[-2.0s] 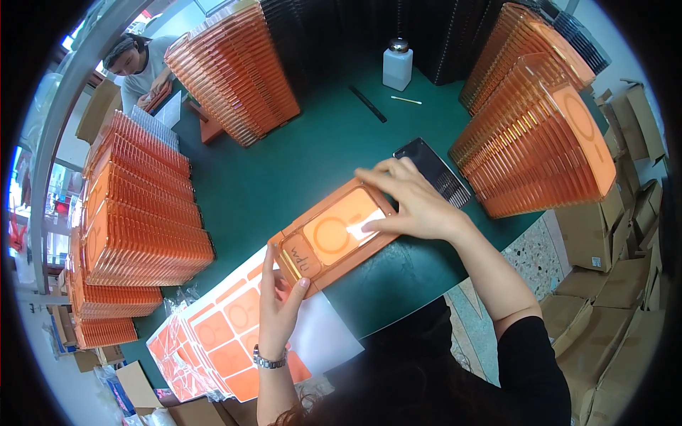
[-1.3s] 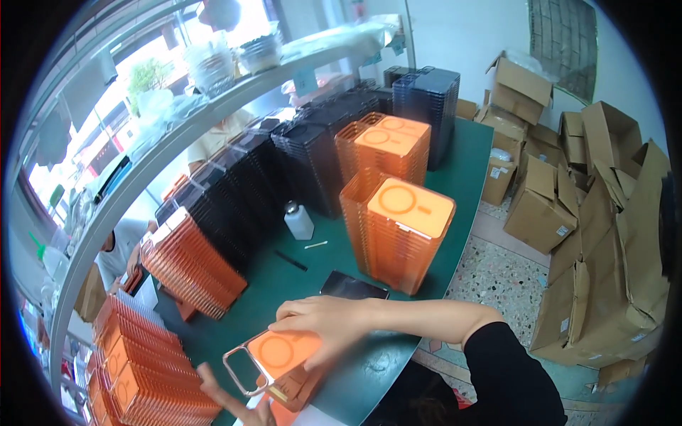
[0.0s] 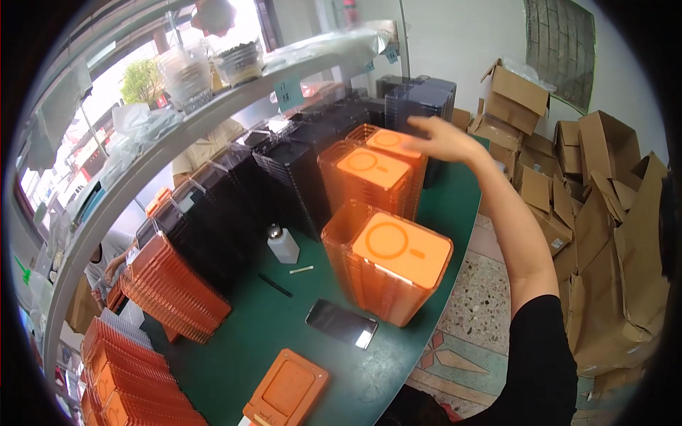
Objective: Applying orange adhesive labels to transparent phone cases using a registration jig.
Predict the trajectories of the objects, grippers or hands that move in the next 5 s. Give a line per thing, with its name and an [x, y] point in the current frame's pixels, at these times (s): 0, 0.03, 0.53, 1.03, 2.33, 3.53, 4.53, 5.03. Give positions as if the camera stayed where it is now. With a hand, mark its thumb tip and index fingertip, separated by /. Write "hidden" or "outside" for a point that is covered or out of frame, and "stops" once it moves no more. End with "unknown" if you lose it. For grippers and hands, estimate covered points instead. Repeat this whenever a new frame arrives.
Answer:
stack of orange phone cases: [386, 263] [386, 263] [390, 262] [362, 237] [356, 223] stops
orange adhesive label: hidden hidden hidden hidden outside [275, 396] [277, 386] [279, 388]
right hand: [404, 151]/[408, 131] [415, 148]/[417, 131] [407, 326]/[415, 286] [382, 302]/[398, 267] outside [313, 404]/[299, 404] [294, 414]/[294, 412] [306, 342]/[308, 340]

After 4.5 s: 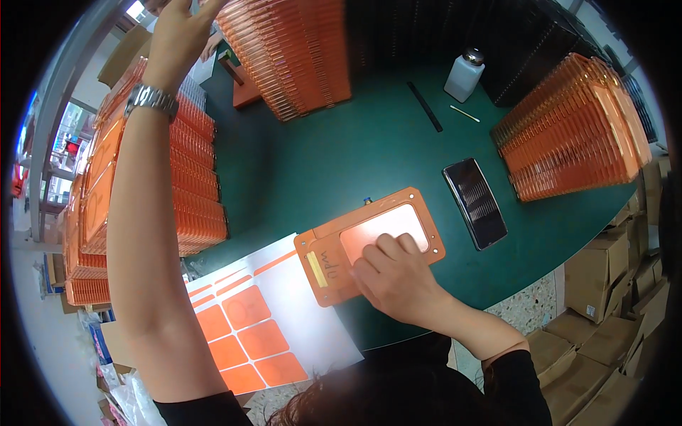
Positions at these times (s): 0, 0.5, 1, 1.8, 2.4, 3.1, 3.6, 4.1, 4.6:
clear phone case with magnetic ring: hidden [347, 224] [368, 236] [372, 244] [456, 182] [487, 227] [517, 218] [473, 203] [497, 184]
orange adhesive label: [384, 234] [402, 247] [402, 247] [387, 249] [464, 218] [494, 265] [499, 228] [500, 207] [501, 195]
black smartphone: [475, 203] [475, 203] [475, 203] [475, 203] [475, 203] [475, 203] [475, 203] [454, 213] [445, 218]
left hand: outside [314, 274]/[309, 271] [333, 283]/[297, 247] [346, 286]/[320, 233] [322, 331]/[209, 223] [323, 314]/[283, 280] stops
right hand: [363, 276]/[367, 274] [448, 200]/[445, 197] [412, 201]/[412, 212] [402, 269]/[388, 210] [501, 247]/[427, 177] [556, 276]/[450, 232] [520, 238]/[518, 205] [475, 225]/[476, 199] [483, 208]/[515, 189]

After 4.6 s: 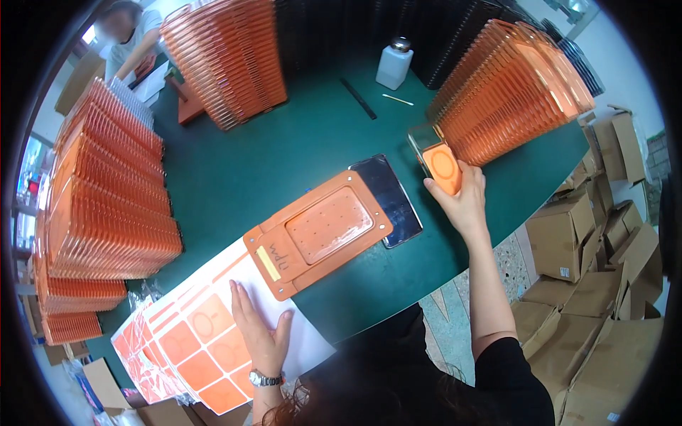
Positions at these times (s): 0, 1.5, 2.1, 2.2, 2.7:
orange adhesive label: hidden [250, 393] [325, 229] stops
left hand: [286, 312]/[238, 285] [226, 294]/[206, 270] [159, 55]/[144, 31] [169, 31]/[150, 19] [170, 22]/[171, 22]
right hand: [426, 184]/[456, 161] [266, 370]/[256, 368] [348, 255]/[340, 250] [349, 256]/[343, 250] [331, 254]/[339, 251]

